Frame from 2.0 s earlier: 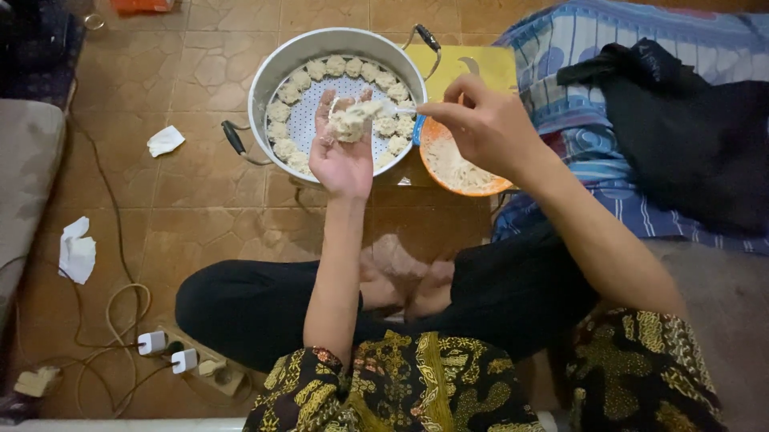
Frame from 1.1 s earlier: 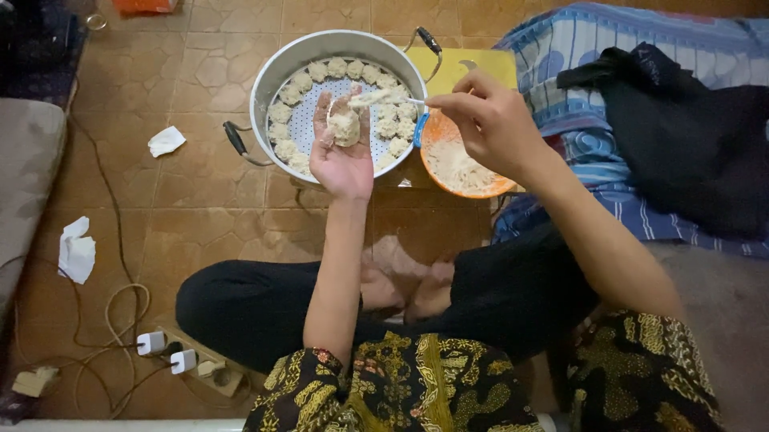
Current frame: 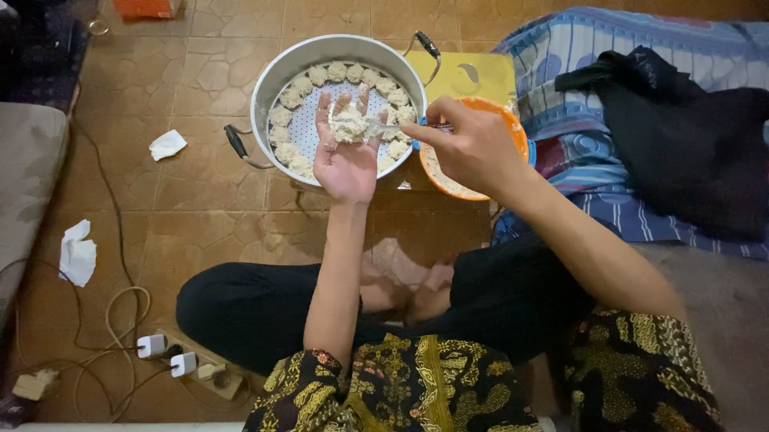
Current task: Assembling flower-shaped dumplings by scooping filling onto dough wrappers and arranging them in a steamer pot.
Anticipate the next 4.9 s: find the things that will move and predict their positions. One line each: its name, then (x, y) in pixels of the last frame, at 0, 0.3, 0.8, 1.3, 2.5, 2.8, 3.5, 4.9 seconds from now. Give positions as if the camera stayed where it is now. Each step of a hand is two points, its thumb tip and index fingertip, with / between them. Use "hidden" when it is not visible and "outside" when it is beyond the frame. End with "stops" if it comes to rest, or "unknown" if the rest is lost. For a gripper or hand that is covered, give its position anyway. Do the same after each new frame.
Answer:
metal fork: (398, 127) (398, 123) (406, 109) (401, 117) (411, 117) (421, 109) (412, 121) (403, 122)
dumpling with pale filling: (348, 126) (342, 126) (336, 125) (346, 116) (344, 119) (350, 120) (341, 122) (332, 132)
left hand: (329, 130)/(322, 95) (321, 136)/(314, 98) (309, 130)/(303, 97) (307, 127)/(329, 100) (328, 119)/(336, 93) (339, 121)/(344, 96) (313, 132)/(319, 102) (301, 126)/(317, 106)
right hand: (431, 128)/(402, 129) (441, 123)/(412, 127) (450, 112)/(424, 114) (437, 115)/(417, 116) (456, 99)/(419, 117) (471, 95)/(438, 106) (442, 119)/(430, 125) (432, 124)/(408, 126)

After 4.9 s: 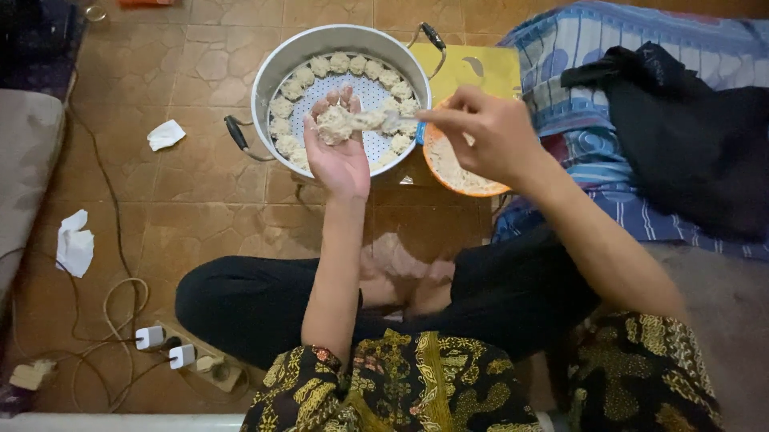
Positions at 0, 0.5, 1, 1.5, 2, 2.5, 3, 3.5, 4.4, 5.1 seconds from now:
metal fork: (408, 116) (405, 117) (404, 120) (404, 122) (411, 116) (419, 108) (508, 84) (513, 133) (489, 103) (413, 118)
dumpling with pale filling: (335, 125) (339, 124) (341, 125) (338, 125) (335, 124) (349, 119) (347, 126) (359, 127) stops
left hand: (304, 118)/(319, 98) (303, 122)/(324, 97) (308, 125)/(327, 100) (302, 125)/(320, 102) (301, 122)/(312, 97) (331, 123)/(340, 89) (315, 120)/(337, 106) (332, 119)/(353, 105) (325, 118)/(349, 93) (337, 110)/(352, 91)
right hand: (438, 118)/(413, 120) (435, 121)/(413, 119) (435, 116)/(414, 121) (433, 121)/(418, 122) (442, 114)/(420, 116) (447, 111)/(432, 105) (529, 85)/(525, 86) (518, 124)/(523, 130) (506, 102)/(510, 103) (434, 122)/(422, 118)

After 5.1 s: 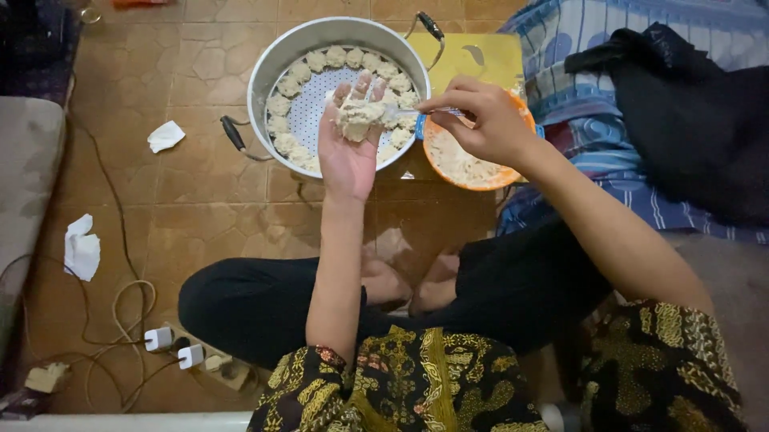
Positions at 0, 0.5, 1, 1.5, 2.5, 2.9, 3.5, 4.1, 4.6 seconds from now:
metal fork: (408, 110) (421, 101) (422, 87) (411, 106) (414, 99) (400, 111) (399, 114) (407, 105) (420, 83)
dumpling with pale filling: (354, 120) (347, 120) (346, 118) (343, 119) (345, 117) (349, 118) (347, 118) (342, 118) (338, 120)
left hand: (330, 105)/(346, 84) (338, 108)/(342, 86) (330, 110)/(338, 83) (324, 111)/(333, 82) (324, 110)/(333, 80) (331, 109)/(336, 80) (324, 110)/(333, 80) (319, 112)/(331, 81) (312, 110)/(325, 90)
right hand: (430, 114)/(418, 110) (446, 101)/(436, 99) (451, 91)/(440, 86) (437, 111)/(422, 103) (441, 101)/(426, 94) (434, 110)/(415, 102) (426, 118)/(410, 113) (439, 108)/(422, 100) (452, 89)/(439, 83)

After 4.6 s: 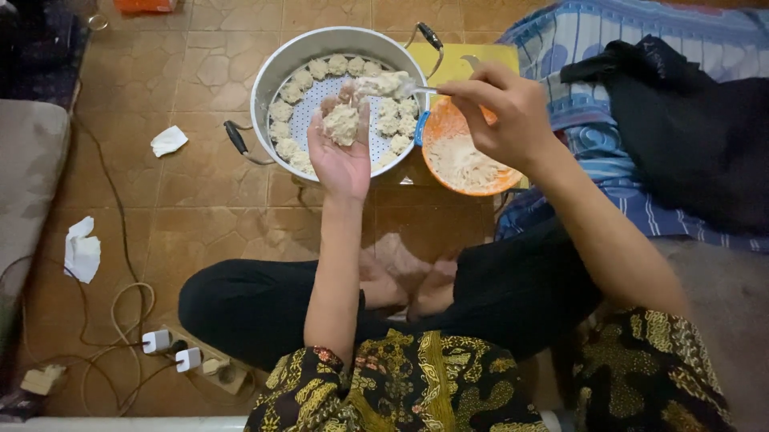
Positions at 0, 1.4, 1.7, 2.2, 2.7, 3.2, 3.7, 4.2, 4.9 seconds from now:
metal fork: (422, 90) (407, 107) (414, 98) (405, 118) (399, 115) (405, 112) (403, 101) (404, 108) (400, 103)
left hand: (316, 115)/(329, 96) (321, 123)/(336, 95) (318, 122)/(331, 98) (301, 123)/(322, 104) (306, 124)/(319, 99) stops
right hand: (453, 96)/(440, 90) (438, 111)/(423, 104) (440, 105)/(430, 99) (433, 122)/(414, 117) (430, 116)/(410, 112) (436, 113)/(420, 115) (434, 109)/(420, 102) (435, 112)/(419, 115) (436, 109)/(415, 107)

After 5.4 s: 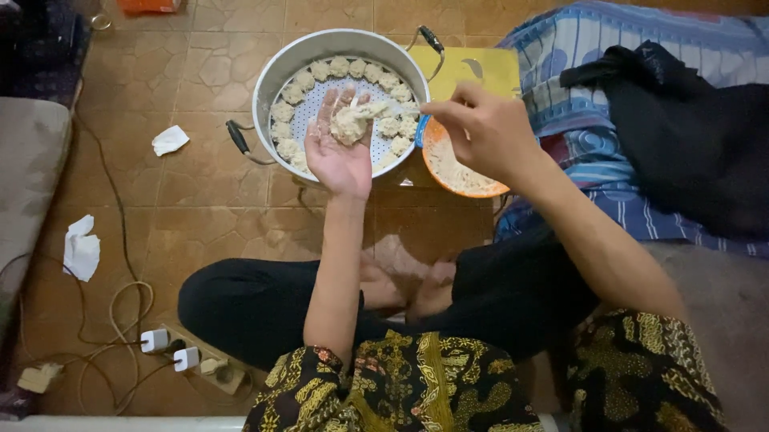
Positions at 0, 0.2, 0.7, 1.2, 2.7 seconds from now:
metal fork: (410, 109) (406, 110) (412, 99) (401, 130) (416, 113)
left hand: (311, 125)/(330, 93) (311, 122)/(329, 91) (311, 124)/(327, 99) (299, 126)/(311, 93) (310, 124)/(319, 102)
right hand: (439, 115)/(421, 110) (438, 117)/(417, 109) (444, 105)/(426, 99) (426, 130)/(415, 134) (443, 118)/(425, 112)

